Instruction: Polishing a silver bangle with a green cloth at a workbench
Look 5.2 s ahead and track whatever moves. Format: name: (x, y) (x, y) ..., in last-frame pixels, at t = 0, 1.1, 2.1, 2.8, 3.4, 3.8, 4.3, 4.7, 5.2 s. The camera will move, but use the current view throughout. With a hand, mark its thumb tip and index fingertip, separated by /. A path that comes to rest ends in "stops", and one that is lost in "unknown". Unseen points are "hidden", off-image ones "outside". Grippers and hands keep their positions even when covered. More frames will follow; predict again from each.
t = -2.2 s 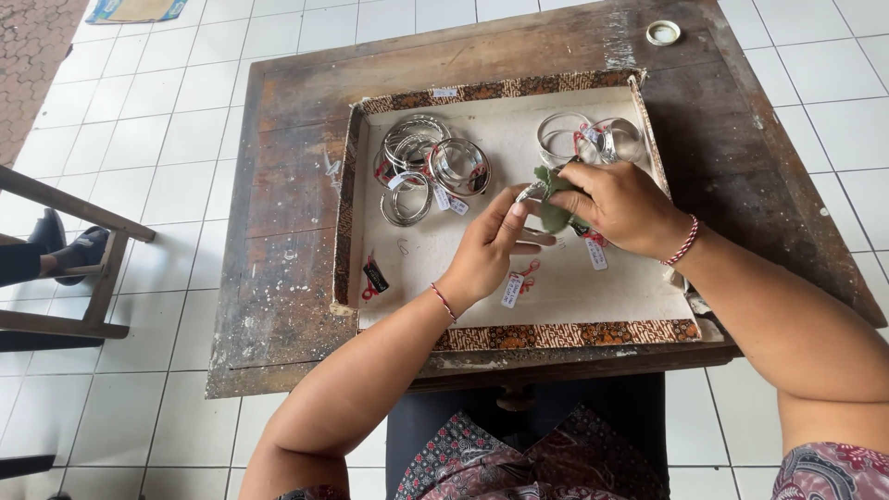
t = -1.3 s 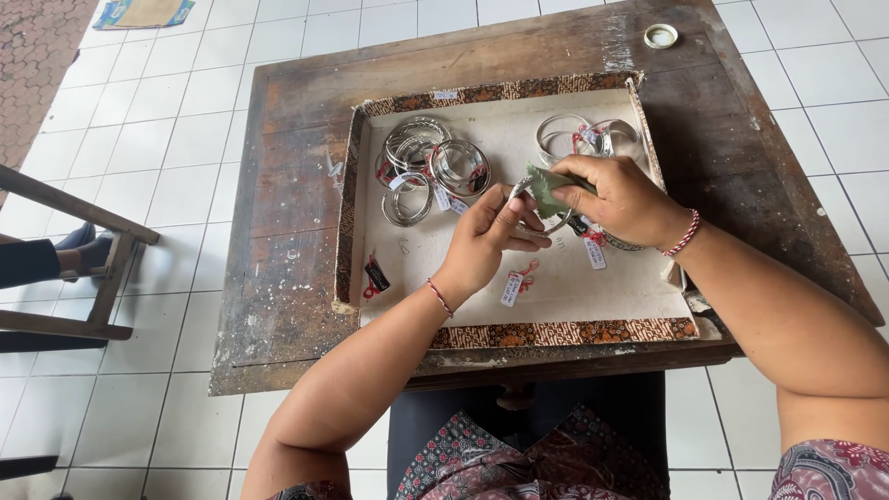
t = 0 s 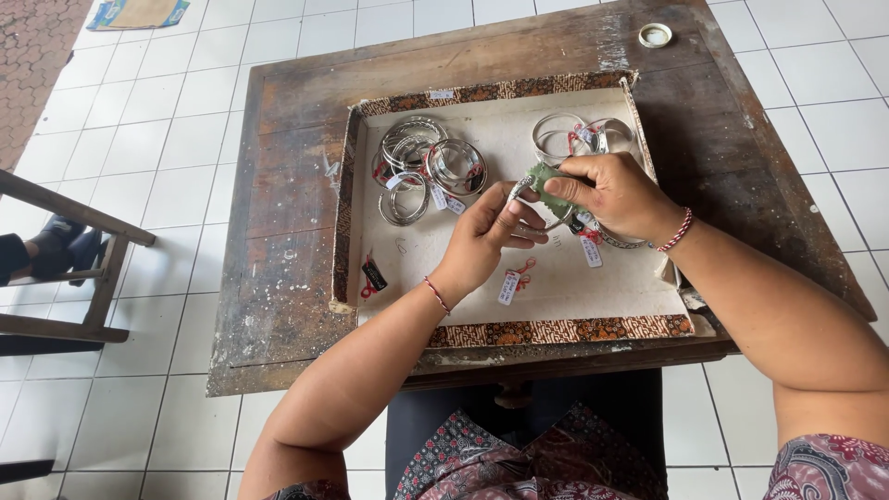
silver bangle: (540, 203) (532, 191) (534, 202) (534, 203) (530, 195) (526, 189) (536, 197) stops
green polishing cloth: (551, 190) (546, 182) (556, 198) (553, 210) (554, 190) (553, 181) (562, 186) (559, 199) (551, 198)
left hand: (519, 202)/(535, 199) (502, 190)/(518, 205) (542, 223)/(525, 166) (548, 234)/(530, 166) (537, 223)/(521, 161) (529, 214)/(509, 158) (539, 221)/(515, 156) (552, 234)/(522, 166) (557, 232)/(529, 164)
right hand: (550, 176)/(563, 201) (558, 171)/(551, 186) (553, 179)/(545, 201) (545, 211)/(547, 221) (543, 203)/(541, 199) (547, 184)/(545, 183) (553, 179)/(555, 190) (551, 202)/(553, 201) (557, 224)/(539, 206)

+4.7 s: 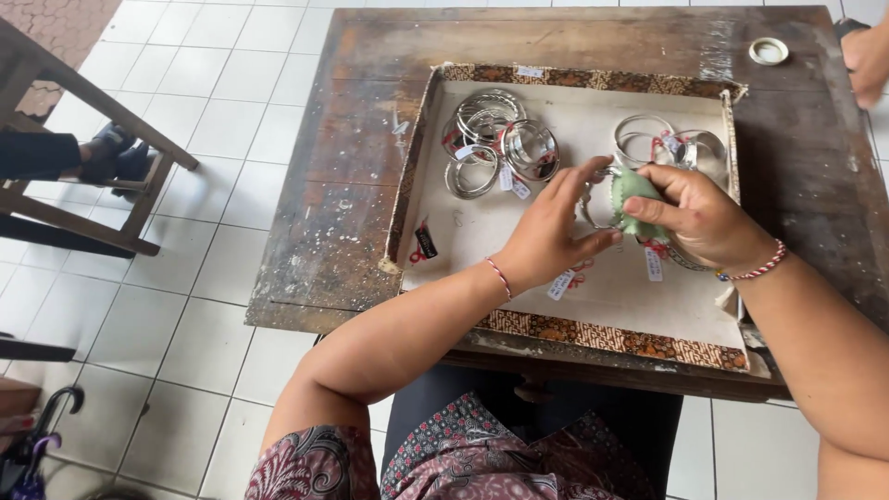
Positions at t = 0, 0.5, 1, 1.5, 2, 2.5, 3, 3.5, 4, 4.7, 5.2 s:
silver bangle: (610, 199) (611, 202) (618, 195) (591, 182) (596, 190) (601, 209) (621, 209) (609, 192) stops
green polishing cloth: (635, 203) (625, 200) (628, 202) (594, 209) (619, 207) (634, 180) (640, 177) (648, 166) (626, 190) (630, 175) (622, 185)
left hand: (619, 237)/(605, 161) (626, 236)/(613, 161) (628, 234)/(607, 155) (592, 184)/(587, 153) (596, 187)/(587, 159) (586, 185)/(599, 203) (606, 210)/(602, 216) (586, 179)/(590, 205) (589, 185)/(604, 153) (582, 190)/(605, 158) (586, 194)/(607, 160)
right hand: (625, 205)/(626, 204) (626, 229)/(610, 207) (620, 217)/(624, 220) (606, 223)/(613, 224) (606, 219)/(628, 217) (631, 176)/(631, 199) (635, 171)/(624, 182) (640, 171)/(643, 159) (630, 178)/(621, 183) (639, 168)/(626, 186) (649, 162)/(634, 184)

